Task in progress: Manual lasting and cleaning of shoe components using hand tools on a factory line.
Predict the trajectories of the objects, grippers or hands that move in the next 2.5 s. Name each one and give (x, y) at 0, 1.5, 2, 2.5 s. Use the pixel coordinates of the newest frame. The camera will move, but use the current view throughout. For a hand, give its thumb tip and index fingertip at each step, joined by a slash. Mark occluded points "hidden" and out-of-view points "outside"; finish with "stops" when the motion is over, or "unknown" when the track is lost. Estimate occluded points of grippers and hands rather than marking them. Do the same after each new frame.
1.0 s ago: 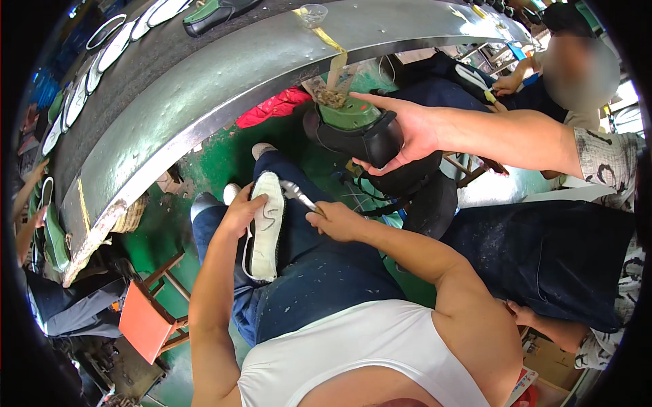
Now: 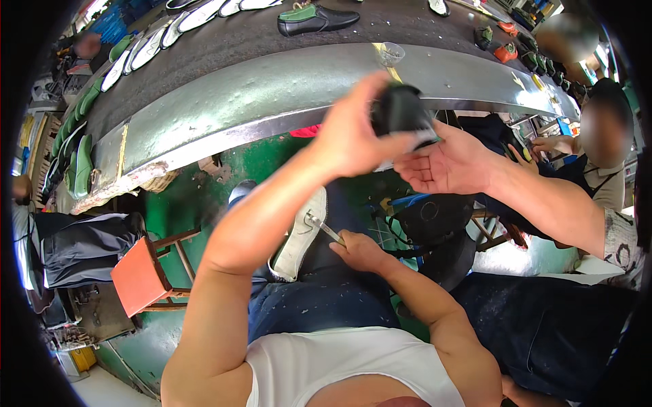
black shoe on green last: (399, 114) (260, 119) (263, 123) (276, 141)
metal lasting pliers: (326, 230) (265, 90) (283, 61) (335, 137)
left hand: (404, 139)/(387, 80) (249, 162)/(196, 93) (256, 171)/(207, 122) (247, 168)/(275, 159)
right hand: (333, 247)/(343, 244) (245, 127)/(254, 95) (255, 115)/(260, 98) (313, 165)/(311, 156)

